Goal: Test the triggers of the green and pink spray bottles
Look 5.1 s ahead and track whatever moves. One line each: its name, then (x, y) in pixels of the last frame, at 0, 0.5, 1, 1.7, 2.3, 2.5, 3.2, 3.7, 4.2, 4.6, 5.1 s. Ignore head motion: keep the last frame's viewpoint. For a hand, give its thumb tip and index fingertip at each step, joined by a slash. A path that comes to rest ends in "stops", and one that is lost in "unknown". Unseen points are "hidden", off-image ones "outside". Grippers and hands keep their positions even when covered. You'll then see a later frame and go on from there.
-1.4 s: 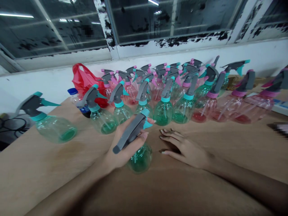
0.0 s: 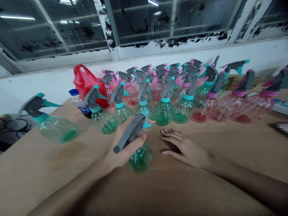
left hand: (144, 135)/(151, 125) (146, 135)/(152, 120) (147, 133)/(152, 119) (146, 133)/(151, 120) (148, 132)/(152, 121) (147, 133)/(151, 120) (147, 133)/(151, 120) (146, 134)/(151, 124) (144, 133)/(149, 124) (145, 133)/(149, 121) (146, 133)/(150, 121)

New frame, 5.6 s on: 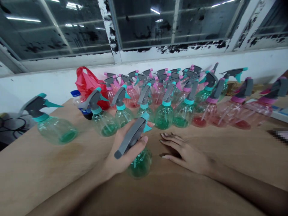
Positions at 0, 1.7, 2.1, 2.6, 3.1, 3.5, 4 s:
green spray bottle with grey head: (137, 152) (136, 155) (131, 158) (75, 164) (71, 135) (74, 129) (77, 124)
left hand: (147, 137)/(151, 126) (150, 153)/(144, 131) (142, 178)/(135, 145) (85, 175)/(75, 151) (79, 143)/(70, 131) (81, 134)/(71, 123) (83, 129)/(72, 118)
right hand: (165, 158)/(159, 142) (165, 157)/(160, 142) (164, 157)/(160, 142) (135, 151)/(136, 141) (95, 128)/(107, 113) (94, 125)/(105, 110) (93, 124)/(108, 106)

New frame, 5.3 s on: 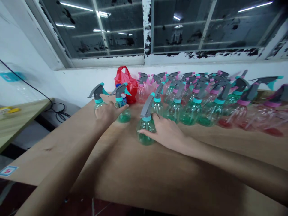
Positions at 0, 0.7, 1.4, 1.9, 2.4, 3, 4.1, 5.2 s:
green spray bottle with grey head: (147, 126) (148, 127) (181, 148) (184, 135) (186, 133) (185, 134) stops
left hand: (126, 105)/(113, 106) (126, 115)/(116, 112) (198, 139)/(206, 127) (196, 127)/(207, 112) (199, 127)/(210, 115) (198, 128)/(208, 118) (195, 126)/(203, 121) (190, 127)/(203, 120)
right hand: (141, 130)/(151, 118) (141, 134)/(151, 118) (175, 173)/(172, 141) (207, 145)/(199, 130) (202, 149)/(194, 132) stops

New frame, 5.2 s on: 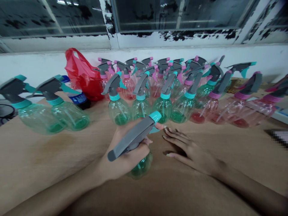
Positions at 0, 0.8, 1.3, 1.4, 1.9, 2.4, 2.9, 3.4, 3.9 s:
left hand: (143, 143)/(161, 130) (145, 141)/(156, 138) (147, 140)/(162, 127) (147, 140)/(161, 126) (147, 139)/(161, 126) (145, 141)/(162, 129) (146, 142)/(161, 129) (144, 139)/(157, 132) (144, 139)/(159, 125)

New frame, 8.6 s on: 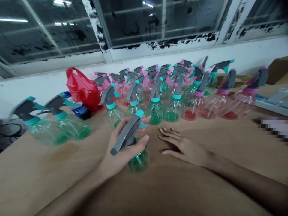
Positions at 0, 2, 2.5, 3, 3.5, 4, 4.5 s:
green spray bottle with grey head: (135, 147) (95, 120) (93, 118) stops
green spray bottle with grey head: (115, 111) (108, 115) (104, 124) (100, 156) (114, 197) (128, 170) (129, 149)
left hand: (149, 136)/(145, 119) (98, 118)/(94, 107) (83, 138)/(74, 118) (105, 160)/(99, 129) (142, 153)/(137, 135) (144, 137)/(149, 125) (143, 133)/(150, 122)
right hand: (166, 154)/(158, 136) (110, 119)/(121, 103) (108, 128)/(118, 111) (113, 156)/(117, 136) (124, 195)/(131, 148) (152, 170)/(147, 139) (167, 148)/(161, 134)

